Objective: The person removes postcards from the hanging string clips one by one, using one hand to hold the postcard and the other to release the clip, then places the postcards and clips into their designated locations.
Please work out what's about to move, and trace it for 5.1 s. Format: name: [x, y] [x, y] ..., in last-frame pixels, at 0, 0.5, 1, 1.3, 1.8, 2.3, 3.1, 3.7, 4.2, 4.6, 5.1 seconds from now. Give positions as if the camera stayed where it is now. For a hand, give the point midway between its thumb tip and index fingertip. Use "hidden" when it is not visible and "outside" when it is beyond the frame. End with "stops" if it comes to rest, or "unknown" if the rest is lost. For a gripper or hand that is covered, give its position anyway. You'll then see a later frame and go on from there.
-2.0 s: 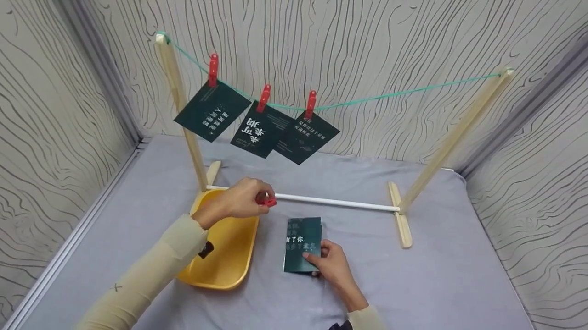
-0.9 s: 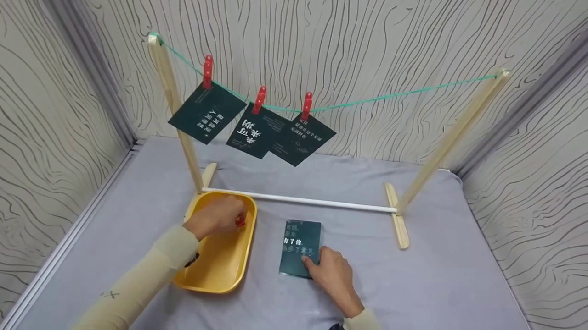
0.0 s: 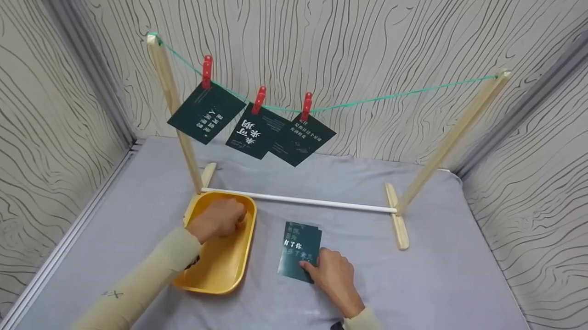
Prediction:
left hand: [248, 232] [244, 233] [246, 233] [245, 230] [247, 230] [247, 229] [255, 223] [261, 211] [271, 203] [278, 199] [288, 184]
right hand: [316, 273] [316, 272] [315, 271] [315, 270] [313, 269] [314, 268] [315, 260] [315, 257] [310, 244] [317, 225] [314, 210]

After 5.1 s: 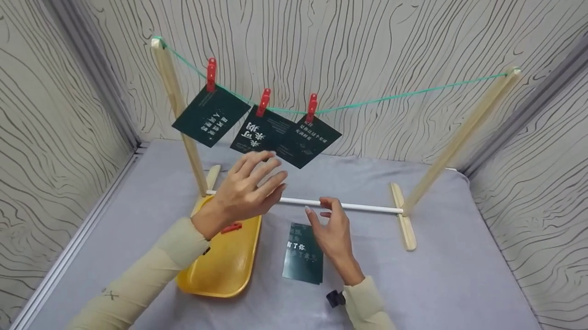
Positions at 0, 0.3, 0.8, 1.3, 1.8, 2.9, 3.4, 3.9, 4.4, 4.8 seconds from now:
green postcard with three small text lines: [309, 141] [309, 141] [309, 141] [309, 141] [309, 141] [309, 141] [312, 142] [310, 145] [308, 150] [306, 153]
left hand: [294, 187] [297, 175] [299, 160] [304, 148] [315, 138] [312, 112] [312, 114] [315, 115] [323, 111] [324, 114]
right hand: [320, 212] [317, 206] [314, 200] [314, 193] [321, 184] [314, 166] [305, 164] [304, 165] [306, 169] [305, 172]

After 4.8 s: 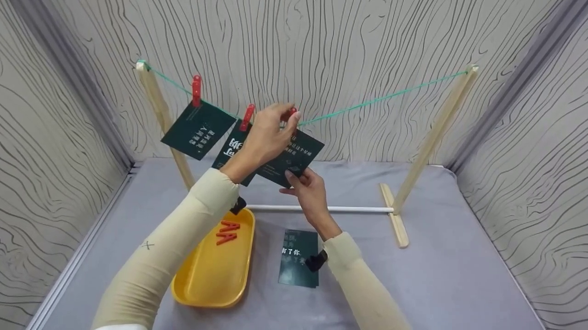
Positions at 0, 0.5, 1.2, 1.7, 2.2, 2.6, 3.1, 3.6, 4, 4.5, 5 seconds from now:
green postcard with three small text lines: [292, 158] [294, 160] [293, 162] [293, 166] [291, 174] [297, 172] [298, 174] [299, 178] [300, 184] [304, 193] [298, 217]
red clothespin: [293, 114] [295, 116] [294, 125] [296, 128] hidden hidden hidden [294, 118] [293, 131] [286, 156] [276, 171]
left hand: [306, 119] [310, 124] [308, 126] [310, 126] [316, 122] [317, 116] [313, 110] [311, 126] [309, 139] [302, 164] [291, 182]
right hand: [293, 177] [296, 180] [298, 183] [297, 186] [296, 193] [300, 193] [302, 196] [304, 199] [306, 204] [311, 212] [307, 235]

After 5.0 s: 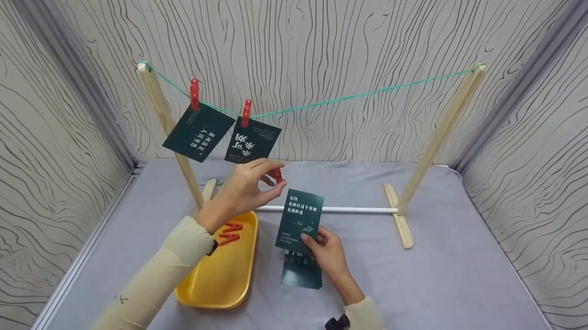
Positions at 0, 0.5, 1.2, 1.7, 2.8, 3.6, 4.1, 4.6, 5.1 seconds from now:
green postcard with three small text lines: [300, 221] [301, 243] [304, 254] [304, 255] [304, 256] [303, 258] [303, 258] stops
red clothespin: [277, 174] [273, 180] [254, 211] [243, 231] [234, 244] stops
left hand: [293, 185] [284, 189] [265, 220] [253, 242] [246, 252] stops
right hand: [309, 237] [311, 260] [314, 267] [316, 268] [318, 266] [321, 270] [325, 271] [322, 275] [322, 275]

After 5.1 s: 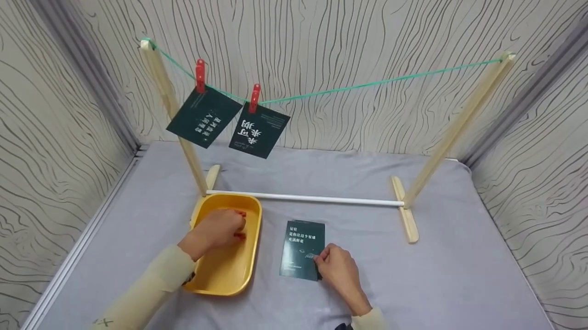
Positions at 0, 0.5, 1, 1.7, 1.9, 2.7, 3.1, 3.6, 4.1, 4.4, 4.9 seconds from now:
left hand: [250, 242] [251, 242] [257, 234] [262, 223] [263, 218] [267, 203] [266, 194] [267, 178] [270, 161] [270, 151] [267, 130]
right hand: [325, 266] [325, 264] [322, 256] [311, 245] [309, 242] [292, 229] [284, 223] [279, 216] [275, 207] [271, 205] [266, 203]

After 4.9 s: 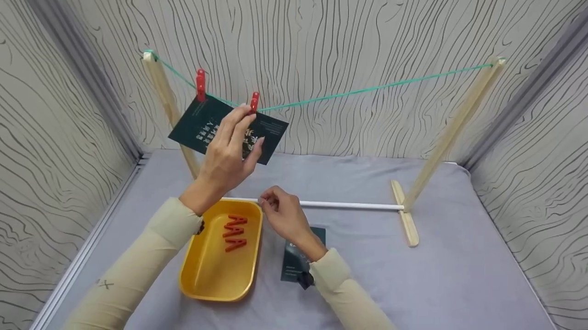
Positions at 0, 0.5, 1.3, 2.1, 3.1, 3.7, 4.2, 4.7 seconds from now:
green postcard with large 未来可期 text: [260, 137] [260, 137] [260, 137] [259, 143] [260, 155] [260, 157] stops
red clothespin: [254, 104] [254, 104] [254, 104] [254, 107] [257, 113] [259, 117] [257, 117] hidden
left hand: [266, 136] [269, 122] [265, 110] [271, 113] [273, 120] stops
right hand: [266, 208] [267, 201] [273, 179] [277, 169] [276, 173] [277, 175] stops

